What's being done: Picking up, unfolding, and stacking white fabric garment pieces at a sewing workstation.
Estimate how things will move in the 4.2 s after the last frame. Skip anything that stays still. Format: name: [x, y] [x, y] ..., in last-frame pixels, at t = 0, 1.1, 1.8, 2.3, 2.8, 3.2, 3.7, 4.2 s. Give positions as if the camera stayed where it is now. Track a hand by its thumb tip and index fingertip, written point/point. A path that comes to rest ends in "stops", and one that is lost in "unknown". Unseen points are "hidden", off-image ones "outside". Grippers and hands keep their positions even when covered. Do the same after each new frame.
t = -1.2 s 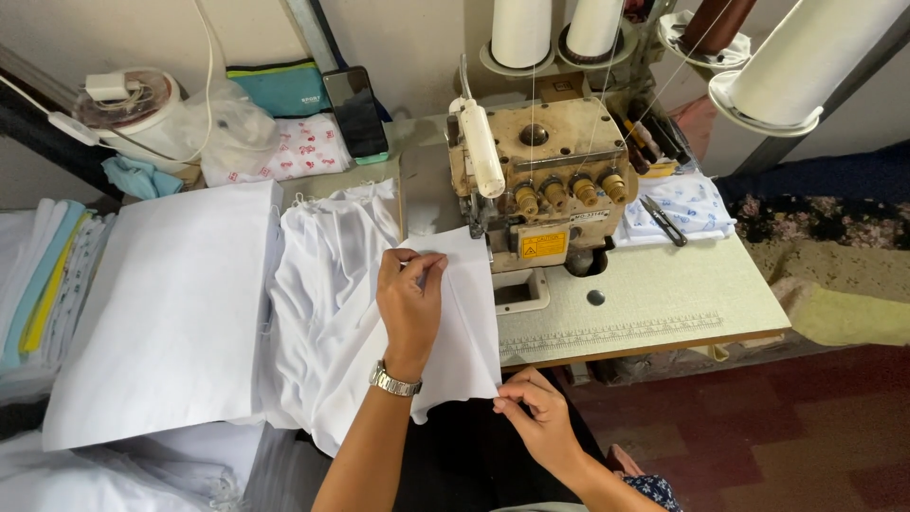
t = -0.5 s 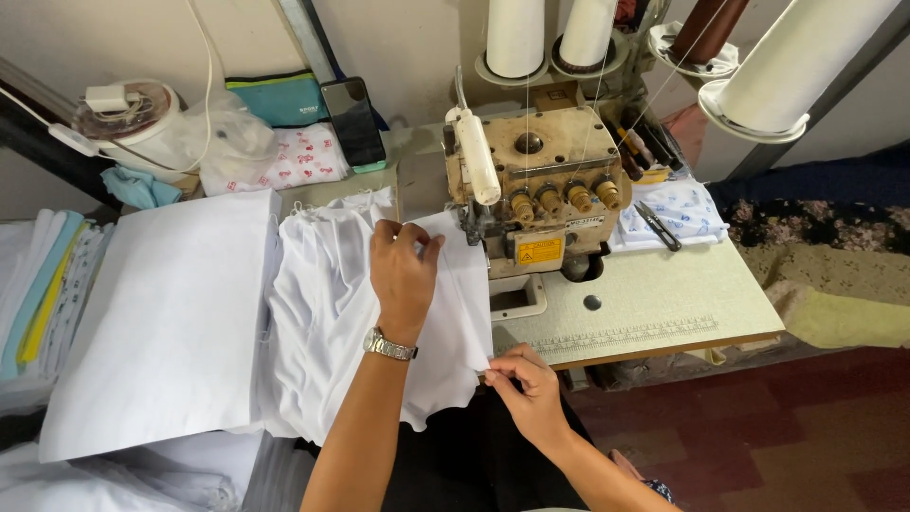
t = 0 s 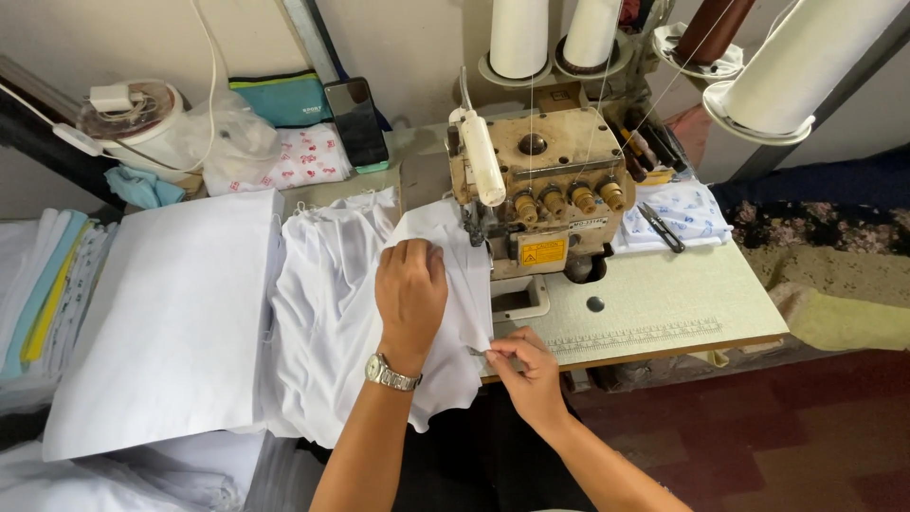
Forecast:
small white fabric piece: [454, 282] [442, 237] [433, 227] [426, 227] [401, 275] [439, 333] [476, 330] [421, 360]
left hand: [433, 250]/[431, 254] [429, 238]/[422, 215] [415, 225]/[404, 207] [402, 220]/[400, 218] [374, 256]/[347, 227] [414, 336]/[409, 311] [451, 334]/[451, 327] [396, 330]/[393, 329]
right hand: [489, 355]/[486, 349] [484, 281]/[483, 274] [487, 269]/[480, 256] [484, 334]/[474, 328] [473, 335]/[465, 328] [460, 317]/[454, 296] [503, 272]/[497, 268] [427, 477]/[426, 422]

